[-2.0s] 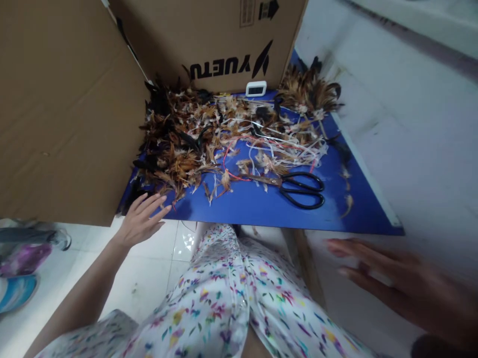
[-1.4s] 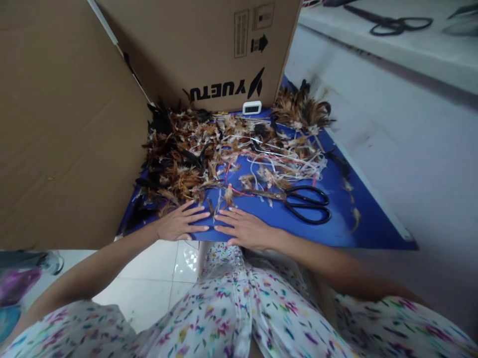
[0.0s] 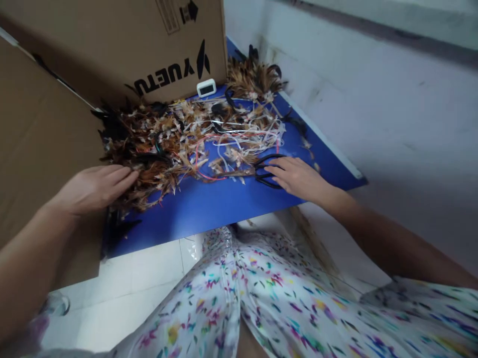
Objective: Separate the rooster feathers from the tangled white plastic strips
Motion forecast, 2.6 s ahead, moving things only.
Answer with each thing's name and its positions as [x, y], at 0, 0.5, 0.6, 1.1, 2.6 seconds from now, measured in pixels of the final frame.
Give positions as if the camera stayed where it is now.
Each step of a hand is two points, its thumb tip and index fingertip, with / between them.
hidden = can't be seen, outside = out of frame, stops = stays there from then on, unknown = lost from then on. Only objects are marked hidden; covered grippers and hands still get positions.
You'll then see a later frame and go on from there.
black-handled scissors: [258, 171] [257, 172] [257, 171] [270, 179] [254, 165]
left hand: [121, 185]/[135, 177] [100, 224]/[112, 207] [115, 227]/[116, 207] [137, 211]/[113, 210] unknown
right hand: [274, 176]/[264, 171] [284, 170]/[276, 168] [284, 170]/[276, 169] [303, 176]/[296, 177] unknown

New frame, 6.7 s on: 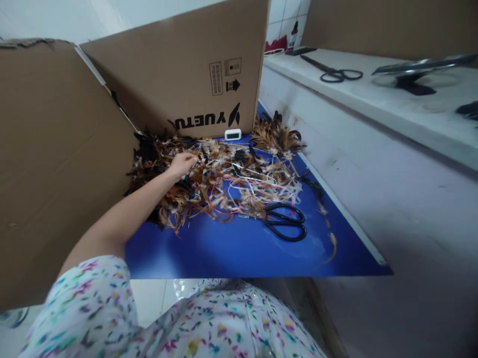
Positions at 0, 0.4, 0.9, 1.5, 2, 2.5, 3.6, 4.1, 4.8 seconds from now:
bunch of long black feathers: hidden hidden hidden [182, 191] [182, 191] [182, 191] [182, 167] [210, 193] [219, 198]
left hand: [197, 160]/[198, 163] [207, 157]/[201, 158] [195, 152]/[196, 154] [178, 175]/[173, 175] [188, 195]/[185, 195] [203, 178]/[200, 178] [190, 172]/[187, 179] [225, 196]/[221, 199] [231, 203]/[223, 206]

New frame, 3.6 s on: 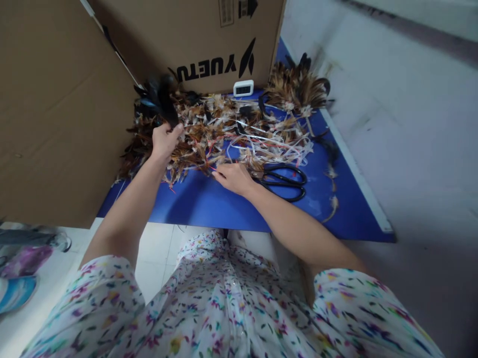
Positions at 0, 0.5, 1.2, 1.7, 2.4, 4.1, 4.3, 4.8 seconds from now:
bunch of long black feathers: [164, 104] [193, 134] [205, 143] [205, 137] [209, 136] [215, 144] [217, 143] [190, 129]
left hand: [184, 124]/[182, 133] [217, 149]/[216, 156] [224, 158]/[218, 163] [222, 159]/[220, 162] [189, 149]/[188, 140] [205, 164]/[205, 171] [223, 161]/[218, 175] [194, 143]/[201, 152]
right hand: [214, 172]/[218, 177] [218, 162]/[219, 155] [218, 170]/[222, 168] [216, 167]/[224, 171] [216, 166]/[227, 170] [216, 170]/[220, 172] [220, 170]/[221, 172] [229, 173]/[227, 165]

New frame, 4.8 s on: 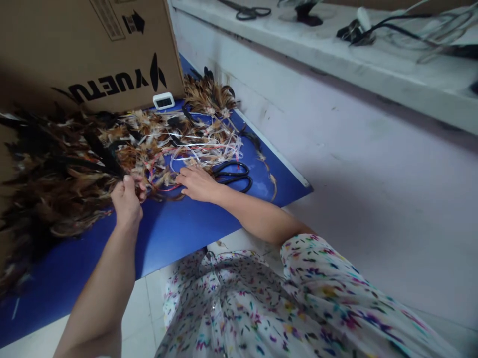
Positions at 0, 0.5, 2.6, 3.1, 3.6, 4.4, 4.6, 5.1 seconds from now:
right hand: [183, 190]/[177, 183] [195, 182]/[187, 179] [159, 173]/[159, 178] [134, 205]/[141, 203] [144, 208]/[147, 209] [174, 188]/[173, 185] [175, 187]/[173, 185] [165, 174]/[168, 171]

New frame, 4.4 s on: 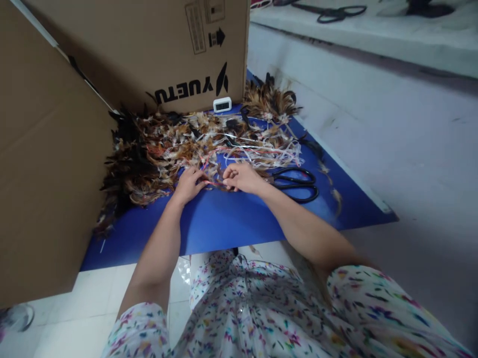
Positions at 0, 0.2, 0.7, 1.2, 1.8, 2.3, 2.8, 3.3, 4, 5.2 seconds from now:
small bunch of brown feathers: hidden hidden hidden [216, 169] [202, 167] [201, 167] [214, 174] [216, 172] [216, 168] [185, 152]
left hand: [206, 182]/[205, 180] [195, 177]/[194, 177] [189, 168]/[191, 165] [220, 175]/[218, 176] [201, 162]/[197, 170] [201, 164]/[196, 166] [209, 170]/[202, 172] [214, 173]/[206, 175] [222, 176]/[215, 179] [192, 160]/[189, 168]
right hand: [224, 183]/[225, 180] [223, 182]/[223, 180] [220, 169]/[223, 166] [220, 167]/[226, 169] [222, 183]/[221, 181] [225, 189]/[225, 192] [222, 178]/[228, 172] [222, 174]/[229, 170] [212, 176]/[217, 175] [222, 189]/[218, 188]

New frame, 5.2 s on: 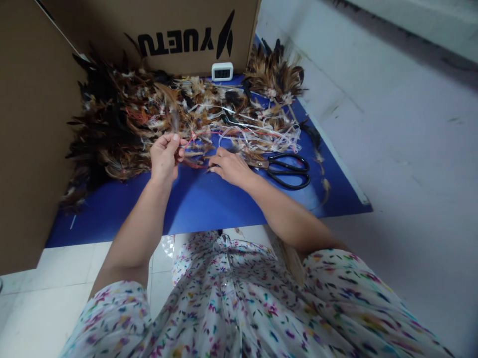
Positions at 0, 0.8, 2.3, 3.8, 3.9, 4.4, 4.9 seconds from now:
small bunch of brown feathers: [174, 119] [204, 136] [221, 140] [201, 127] [201, 127] [205, 130] [211, 135]
left hand: [182, 130]/[177, 140] [206, 146]/[196, 150] [216, 155]/[207, 161] [202, 142]/[194, 150] [202, 141]/[194, 149] [207, 144]/[197, 152] [212, 148]/[204, 156]
right hand: [213, 168]/[209, 167] [213, 148]/[222, 144] [211, 145]/[219, 137] [228, 158]/[225, 159] [227, 157]/[224, 158] [223, 145]/[220, 143] [218, 140]/[223, 141]

